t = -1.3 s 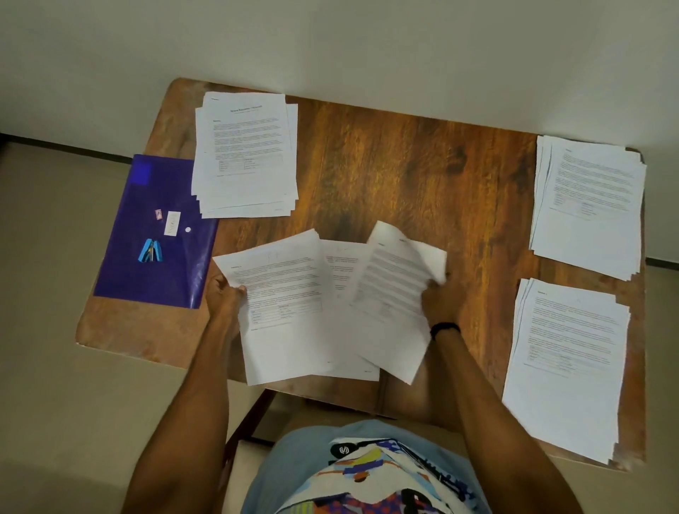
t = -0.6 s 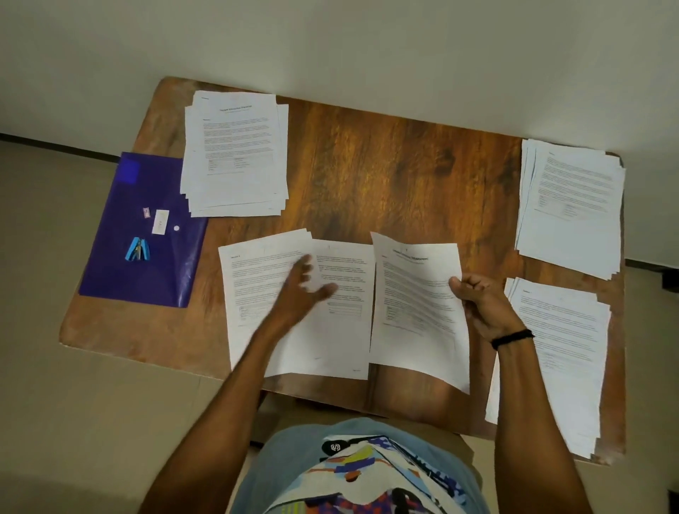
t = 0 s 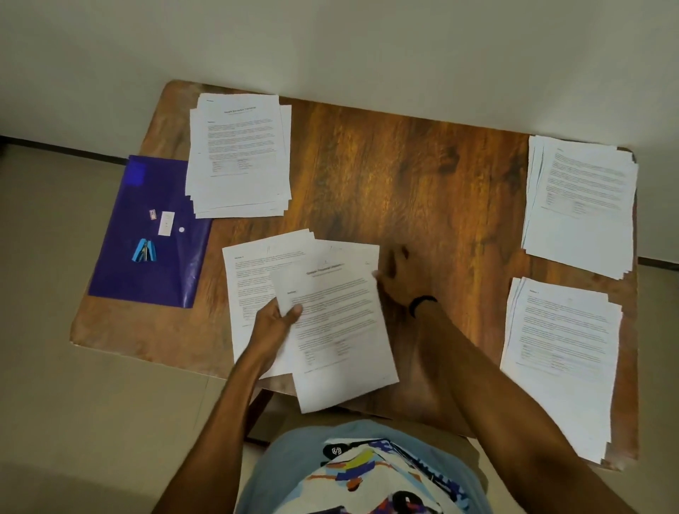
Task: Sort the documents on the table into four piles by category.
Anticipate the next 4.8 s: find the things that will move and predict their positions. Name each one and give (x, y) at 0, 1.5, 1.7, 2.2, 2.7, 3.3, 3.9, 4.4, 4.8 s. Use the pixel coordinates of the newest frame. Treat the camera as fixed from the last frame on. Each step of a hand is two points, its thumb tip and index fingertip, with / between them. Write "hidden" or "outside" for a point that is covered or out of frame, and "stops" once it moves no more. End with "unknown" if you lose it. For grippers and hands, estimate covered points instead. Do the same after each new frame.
printed title sheet: (335, 331) (365, 339) (386, 327) (422, 315) (447, 318) (447, 310) stops
printed sheet: (352, 258) (435, 300) (443, 280) hidden hidden hidden hidden hidden hidden
printed sheet: hidden (356, 277) (356, 277) (356, 277) (356, 277) (356, 277) (327, 318) (395, 314) (356, 315)
left hand: (303, 306)/(302, 294) (331, 305)/(332, 290) (351, 292)/(353, 282) (392, 277)/(377, 264) (375, 310)/(361, 275) (328, 312)/(310, 284) (321, 310)/(307, 289) (349, 283)/(347, 284) (300, 301)/(296, 287)
right hand: (377, 271)/(395, 248) (460, 276)/(465, 282) (459, 280)/(458, 269) (497, 279)/(467, 283) (488, 300)/(492, 299) (337, 290)/(364, 249) (347, 294)/(348, 290) (418, 282)/(424, 288) (448, 283)/(489, 247)

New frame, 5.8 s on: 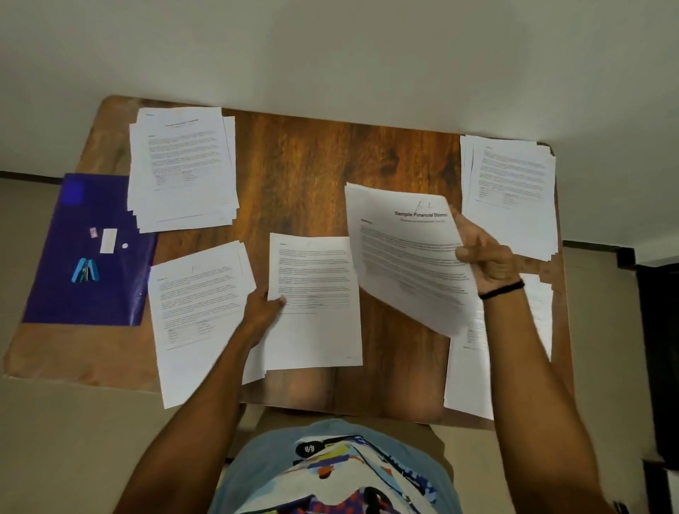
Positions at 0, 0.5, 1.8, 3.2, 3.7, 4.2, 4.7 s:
printed title sheet: (412, 254) (355, 304) (359, 255) hidden (400, 258) (345, 295) (345, 277)
printed sheet: (314, 302) (296, 297) hidden hidden hidden hidden hidden
printed sheet: (204, 320) (204, 320) (204, 320) (287, 296) (332, 300) hidden hidden
left hand: (288, 297)/(283, 285) (307, 277)/(311, 280) (309, 264)/(304, 265) (264, 298)/(255, 292) (307, 294)/(306, 288) (321, 294)/(319, 289) (311, 292)/(309, 279)
right hand: (440, 261)/(417, 212) (368, 273)/(384, 248) (387, 250)/(400, 242) unknown

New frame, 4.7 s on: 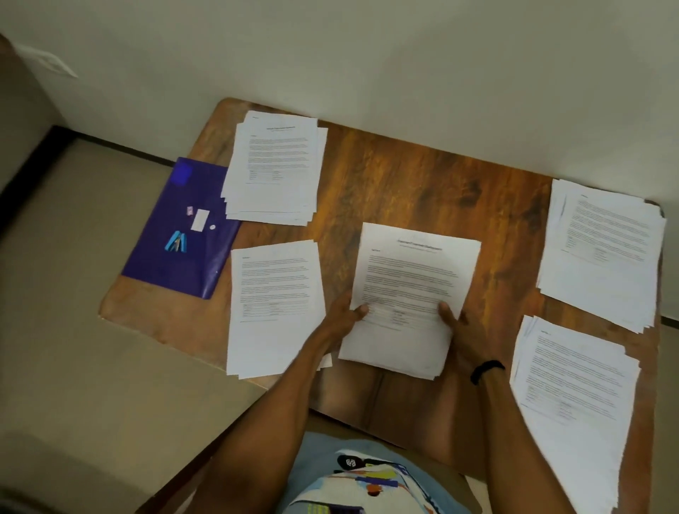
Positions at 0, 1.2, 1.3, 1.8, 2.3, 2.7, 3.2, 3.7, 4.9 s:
printed title sheet: (408, 299) (421, 321) (419, 321) (434, 322) (512, 315) (450, 332) (425, 330) (419, 316) (451, 321)
printed sheet: (276, 307) (280, 310) (285, 309) (318, 301) (361, 307) (388, 313) hidden hidden hidden
left hand: (371, 306)/(371, 293) (277, 309)/(231, 312) (277, 307)/(236, 309) (274, 315)/(272, 316) (322, 302)/(324, 294) (372, 314)/(371, 310) (394, 317)/(389, 314) (393, 309)/(397, 294) (320, 311)/(281, 299)
right hand: (438, 305)/(437, 302) (450, 314)/(456, 310) (448, 315)/(452, 312) (462, 317)/(464, 314) (491, 333)/(486, 329) (475, 344)/(473, 331) (453, 325)/(453, 323) (457, 314)/(444, 308) (480, 321)/(474, 303)

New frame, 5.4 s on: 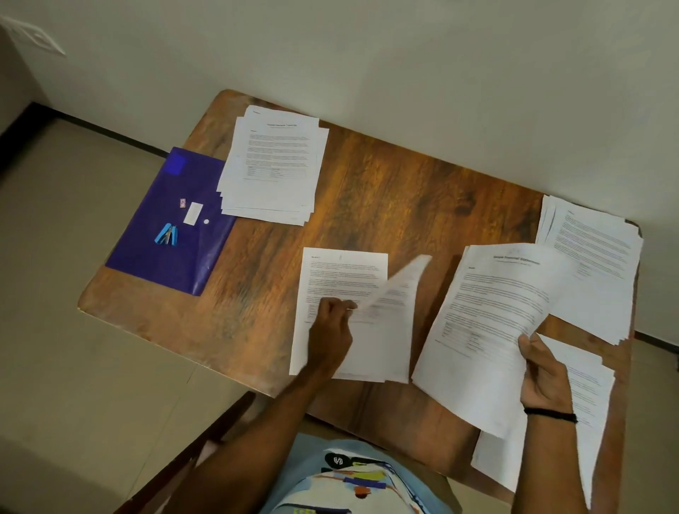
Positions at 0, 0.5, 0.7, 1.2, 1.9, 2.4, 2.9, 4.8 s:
printed title sheet: (491, 329) (474, 325) (433, 351) (407, 336) (362, 316) (354, 314) (352, 308) (400, 288)
printed sheet: (384, 318) (383, 334) (374, 330) hidden hidden hidden hidden hidden
printed sheet: (329, 297) (329, 297) (329, 297) (329, 297) (311, 296) hidden hidden hidden
left hand: (350, 311)/(351, 305) (350, 317)/(350, 311) (353, 315)/(353, 310) (381, 316)/(374, 306) (319, 310)/(322, 308) (330, 313)/(301, 311) (331, 303)/(325, 290) (351, 289)/(347, 288)
right hand: (526, 341)/(495, 319) (504, 342)/(488, 326) (457, 363)/(458, 353) (434, 340)/(435, 330) (389, 304)/(389, 301) (369, 324)/(398, 316) (374, 310)/(390, 309) (422, 314)/(431, 302)

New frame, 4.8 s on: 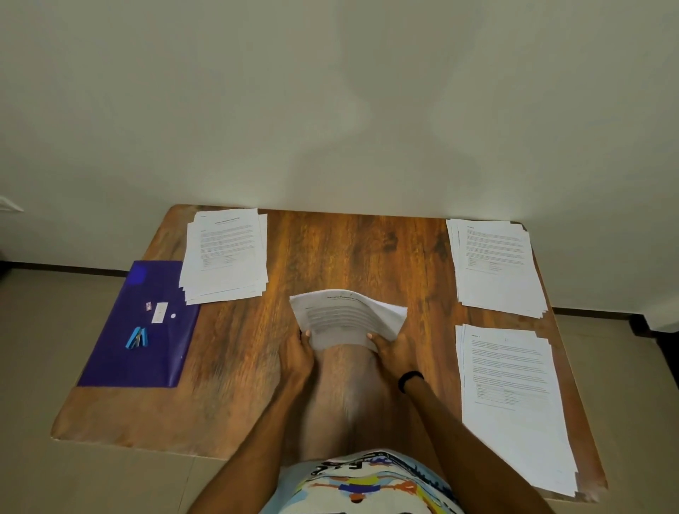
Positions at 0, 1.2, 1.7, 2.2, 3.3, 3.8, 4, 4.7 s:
printed title sheet: (346, 318) (340, 311) (353, 318) (342, 308) (332, 302) (334, 307) (329, 312) (346, 330)
left hand: (306, 331)/(305, 332) (261, 259)/(265, 257) (288, 304)/(291, 296) (293, 316)/(287, 308) (267, 260)/(281, 262) (262, 259)/(269, 262) (259, 261)/(265, 262) (312, 274)/(315, 274)
right hand: (369, 334)/(374, 322) (418, 300)/(393, 306) (395, 309)/(405, 289) (385, 326)/(390, 318) (360, 337)/(365, 315) (363, 327)/(363, 313) (381, 320)/(373, 312) (368, 313)/(365, 300)

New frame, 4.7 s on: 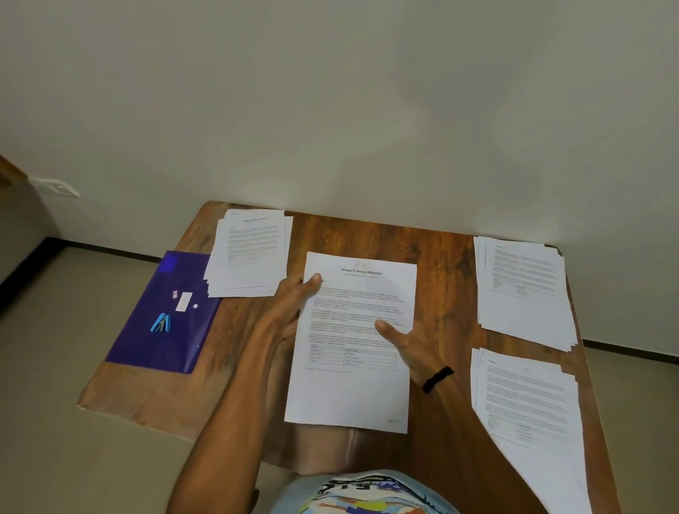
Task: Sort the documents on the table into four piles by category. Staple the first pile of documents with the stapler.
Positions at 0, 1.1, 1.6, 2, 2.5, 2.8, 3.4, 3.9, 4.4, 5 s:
printed title sheet: (353, 341) hidden hidden hidden (220, 376) (217, 373) (224, 364) (290, 372) (341, 380) (333, 368)
small blue stapler: (160, 323) (160, 323) (171, 321) (180, 320) (190, 309) (187, 303) (232, 278) (339, 290) (397, 309) (383, 301)
right hand: (377, 327)/(376, 312) (196, 288)/(196, 286) unknown

